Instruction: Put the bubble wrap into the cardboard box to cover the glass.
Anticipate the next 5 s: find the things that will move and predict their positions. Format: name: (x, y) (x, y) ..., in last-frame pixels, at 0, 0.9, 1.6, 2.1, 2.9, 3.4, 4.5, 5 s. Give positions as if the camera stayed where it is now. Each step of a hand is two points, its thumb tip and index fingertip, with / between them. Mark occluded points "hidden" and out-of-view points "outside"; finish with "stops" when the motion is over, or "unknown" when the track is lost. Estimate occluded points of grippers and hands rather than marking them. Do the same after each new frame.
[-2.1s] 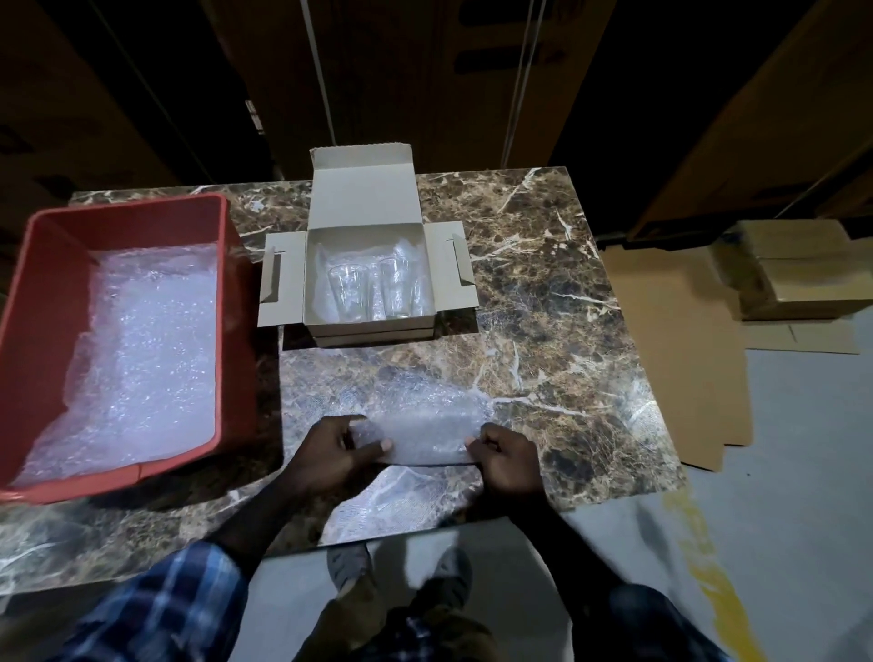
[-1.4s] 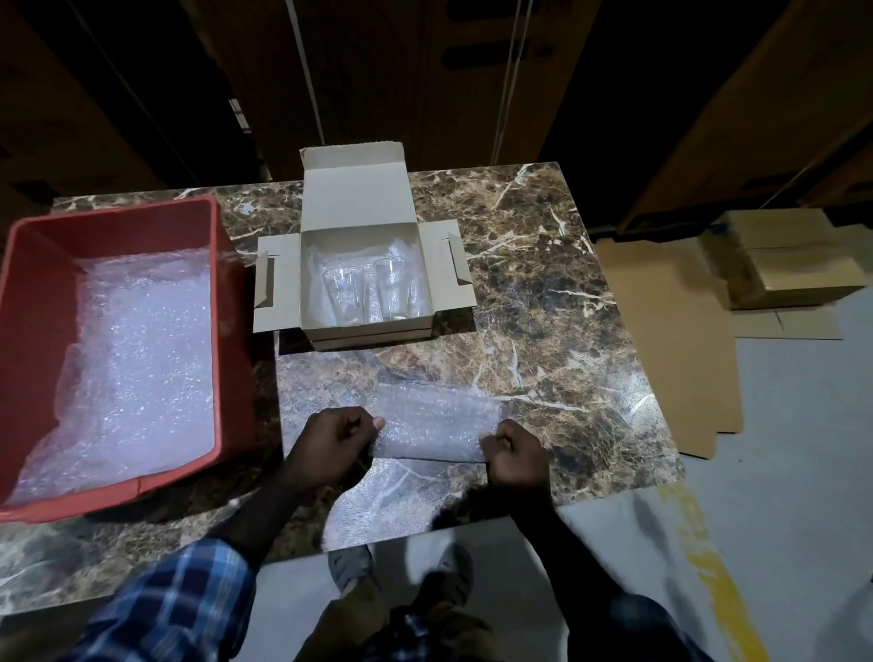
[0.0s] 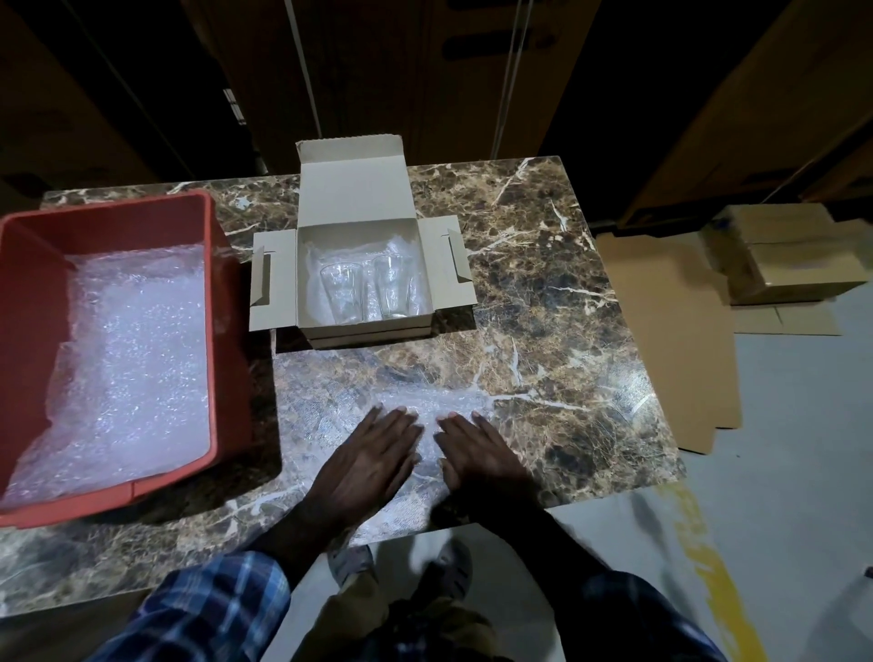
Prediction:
small bubble wrap sheet: (428, 418) (429, 403) (426, 404) (426, 400) (426, 398) (432, 410) (420, 407) (375, 259)
left hand: (416, 457)/(420, 422) (398, 390)/(381, 396) (409, 433)/(405, 402) (401, 400)/(397, 403) (390, 400)/(404, 383) (410, 423)/(407, 402) (375, 388)/(397, 372) (337, 230)/(366, 227)
right hand: (449, 453)/(440, 432) (468, 391)/(480, 400) (453, 423)/(452, 397) (455, 400)/(460, 407) (466, 391)/(466, 395) (470, 420)/(462, 410) (453, 424)/(456, 427) (386, 298)/(388, 292)

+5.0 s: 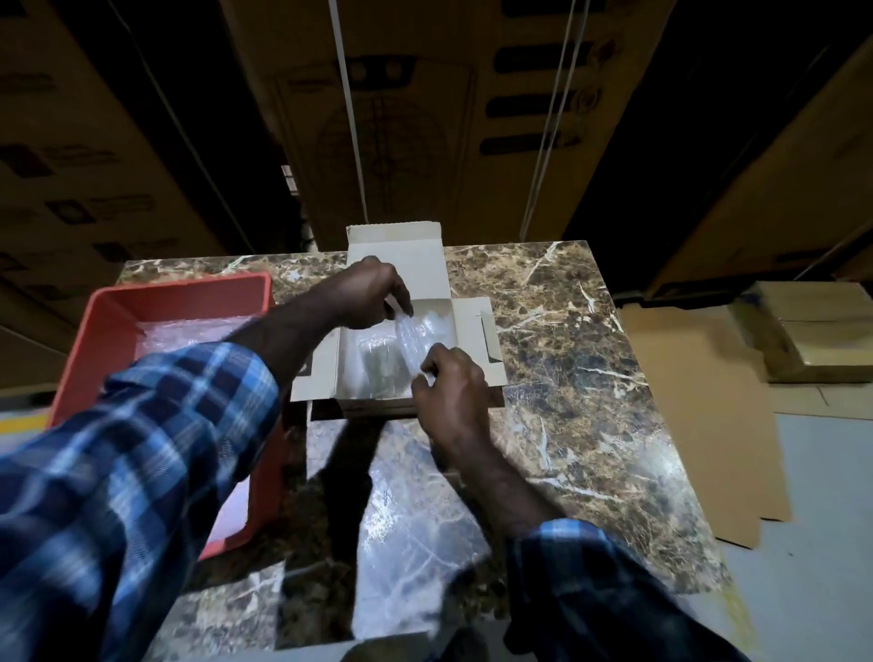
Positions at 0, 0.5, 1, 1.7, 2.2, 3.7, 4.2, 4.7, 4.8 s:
small bubble wrap sheet: (413, 340) (404, 339) (395, 341) (394, 352) (391, 355) (401, 352) stops
small bubble wrap sheet: hidden hidden hidden hidden hidden hidden (185, 447) (147, 415) (203, 393)
left hand: (380, 311)/(406, 310) (385, 322)/(407, 324) (384, 329)/(389, 334) (365, 359)/(395, 322) (370, 351)/(390, 337) unknown
right hand: (421, 378)/(424, 372) (407, 374)/(407, 369) (401, 370)/(400, 358) (410, 384)/(420, 348) (415, 385)/(422, 361) (151, 514)/(177, 481) (170, 508)/(165, 516) (214, 387)/(211, 402) (275, 350)/(279, 369)

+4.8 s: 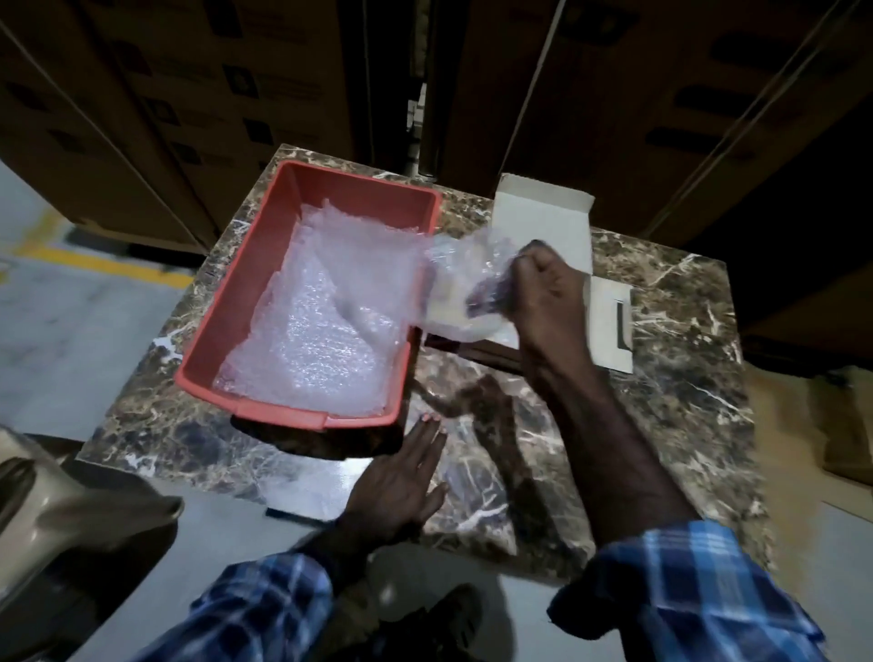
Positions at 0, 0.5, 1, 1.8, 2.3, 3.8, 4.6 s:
small bubble wrap sheet: (423, 280) (630, 412) (541, 486) (518, 465) (518, 459) (503, 458) (514, 455)
left hand: (444, 487)/(436, 439) (493, 467)/(462, 416) (493, 500)/(506, 487) (479, 463)/(474, 490) (478, 445)/(473, 467) (495, 527)/(491, 489) (494, 490)/(496, 469)
right hand: (502, 262)/(501, 280) (672, 418)/(701, 377) (580, 538)/(575, 507) (548, 486)/(565, 497) (555, 460)/(569, 483) (549, 538)/(530, 485) (541, 512)/(532, 485)

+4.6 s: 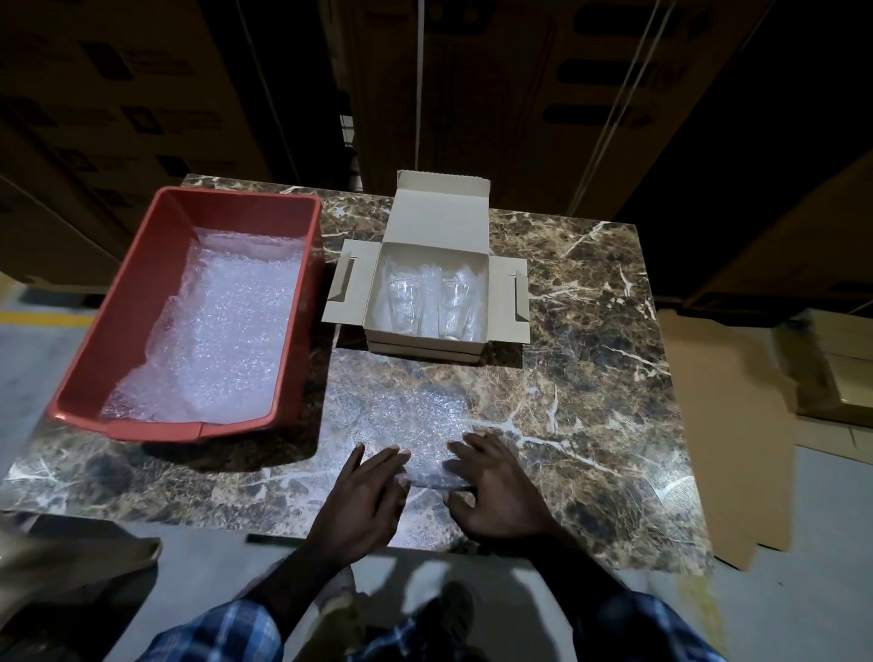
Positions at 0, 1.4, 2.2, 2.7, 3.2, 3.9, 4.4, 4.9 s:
small bubble wrap sheet: (423, 440) (419, 421) (424, 422) (427, 413) (418, 409) (422, 407) (420, 402) (419, 399)
left hand: (400, 476)/(408, 456) (384, 409)/(381, 410) (406, 451)/(406, 411) (403, 429)/(402, 407) (393, 408)/(385, 414) (409, 434)/(401, 415) (393, 403)/(394, 407) (395, 392)/(389, 393)
right hand: (452, 491)/(446, 466) (456, 407)/(453, 391) (438, 446)/(441, 399) (455, 425)/(453, 414) (449, 388)/(457, 397) (454, 416)/(456, 409) (454, 397)/(450, 401) (450, 389)/(450, 379)

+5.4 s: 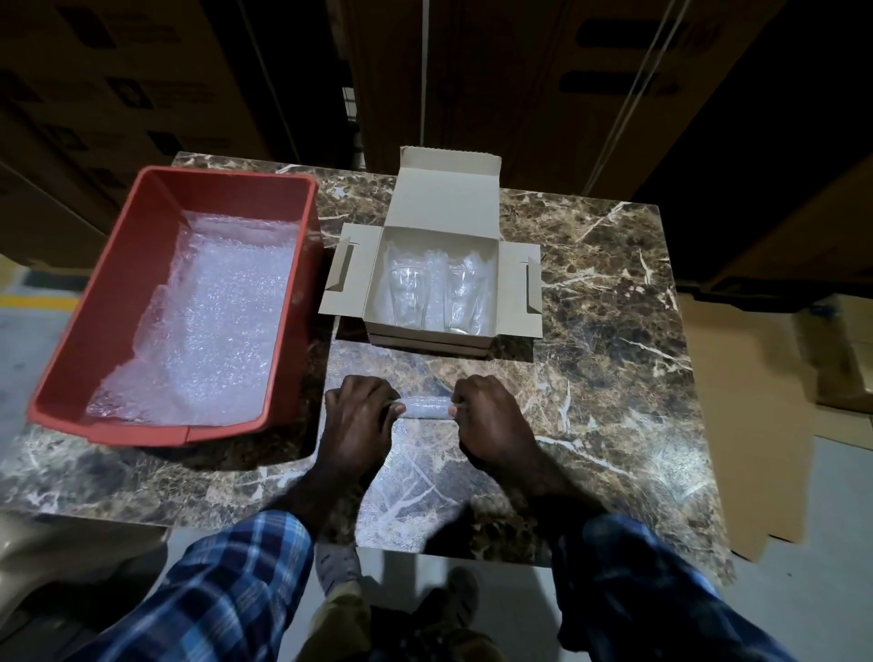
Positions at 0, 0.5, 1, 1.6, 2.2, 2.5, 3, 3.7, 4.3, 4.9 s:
small bubble wrap sheet: (426, 407) (424, 414) (422, 421) (427, 385) (394, 264) (387, 267) (389, 277) (392, 283) (390, 287) (394, 254)
left hand: (401, 402)/(395, 406) (390, 425)/(392, 416) (390, 438)/(399, 422) (390, 405)/(379, 380) (368, 321)/(361, 298) (355, 291)/(362, 272) (384, 262)/(395, 251) (373, 253)/(372, 249) (387, 257)/(384, 247) (400, 295)/(408, 277)
right hand: (460, 407)/(460, 409) (461, 422)/(464, 427) (466, 437)/(443, 417) (465, 407)/(462, 406) (395, 287)/(399, 292) (384, 298)/(390, 297) (377, 292)/(386, 309) (380, 306)/(382, 321) (386, 300)/(393, 317) (446, 344)/(442, 332)

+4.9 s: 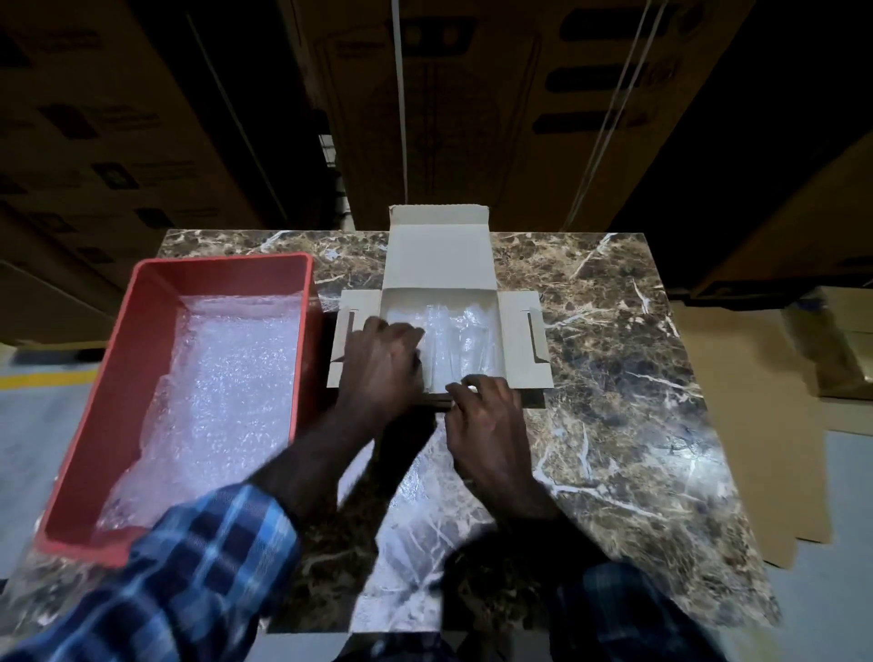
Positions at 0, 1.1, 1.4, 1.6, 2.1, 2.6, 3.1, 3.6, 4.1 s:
small bubble wrap sheet: (396, 317) (391, 349) stops
large bubble wrap sheet: hidden hidden (199, 413) (199, 413) (204, 428) (403, 342) (512, 374) (477, 572) (521, 522)
left hand: (407, 360)/(413, 341) (420, 551)/(406, 498) (360, 583)/(358, 569) (297, 593)/(298, 563) (288, 595)/(293, 551) (383, 585)/(379, 533) (436, 514)/(412, 468) unknown
right hand: (459, 407)/(453, 392) (381, 464)/(372, 430) (182, 478)/(212, 461) (160, 499)/(193, 491) (186, 402)/(175, 415) (533, 307)/(516, 310) (664, 350)/(646, 324) (536, 592)/(518, 602) (551, 535)/(534, 490)

